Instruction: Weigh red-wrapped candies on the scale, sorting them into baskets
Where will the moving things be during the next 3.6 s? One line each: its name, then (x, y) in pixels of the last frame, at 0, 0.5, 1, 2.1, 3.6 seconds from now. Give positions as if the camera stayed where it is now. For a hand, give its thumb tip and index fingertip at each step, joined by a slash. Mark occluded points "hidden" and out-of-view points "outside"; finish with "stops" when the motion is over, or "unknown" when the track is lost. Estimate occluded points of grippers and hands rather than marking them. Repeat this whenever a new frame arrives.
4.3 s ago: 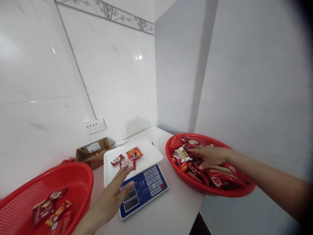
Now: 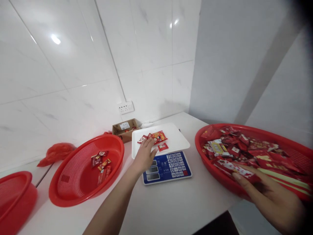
red and white long candy packet: (237, 170) (234, 171) (230, 171) (231, 173) (228, 174)
left hand: (157, 149)/(157, 141) (158, 148)/(155, 140) (160, 141)/(155, 131) (142, 145)/(142, 137) (155, 145)/(152, 136)

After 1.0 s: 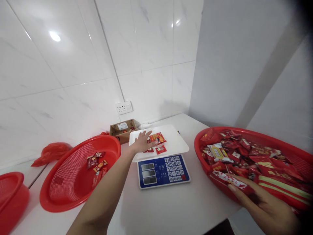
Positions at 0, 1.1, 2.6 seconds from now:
left hand: (158, 144)/(153, 133) (139, 149)/(139, 140) (153, 148)/(150, 138)
right hand: (233, 183)/(227, 176) (230, 187)/(227, 178) (230, 189)/(226, 178)

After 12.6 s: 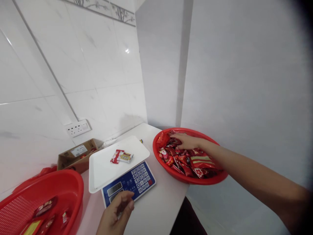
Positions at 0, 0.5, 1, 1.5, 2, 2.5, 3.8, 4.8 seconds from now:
red candy packet with white end: hidden (175, 129) (134, 191) (102, 206) (103, 210) outside outside outside
small dark red candy packet: hidden hidden hidden hidden hidden (120, 219) (130, 163) (130, 163)
red patterned candy packet: hidden hidden hidden hidden hidden (104, 227) (126, 183) (115, 160)
left hand: (134, 200)/(134, 196) (135, 200)/(135, 196) (130, 184)/(138, 179) (98, 201)/(99, 196) (99, 206)/(100, 200) (114, 225)/(115, 213) outside/(127, 231) outside

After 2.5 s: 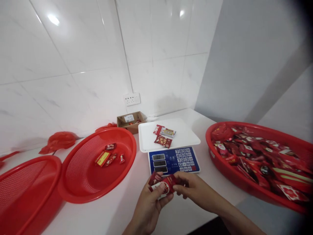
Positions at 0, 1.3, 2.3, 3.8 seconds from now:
red candy packet with white end: (161, 188) (170, 208) (184, 222) (244, 218)
small dark red candy packet: (170, 181) (180, 141) stops
red patterned candy packet: (156, 178) (176, 156) (165, 133) (241, 130)
left hand: (164, 182)/(162, 173) (178, 202)/(172, 192) (183, 214)/(181, 221) (228, 131)/(224, 130)
right hand: (173, 187)/(172, 188) (180, 155)/(177, 157) (189, 228)/outside (253, 229)/(246, 231)

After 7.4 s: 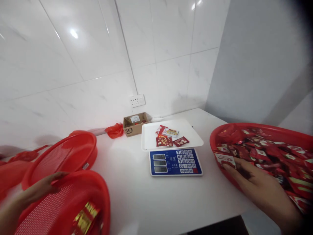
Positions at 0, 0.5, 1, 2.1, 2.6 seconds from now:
dark red packet with nut picture: (164, 141) (164, 141) (164, 141) (147, 133) (125, 156)

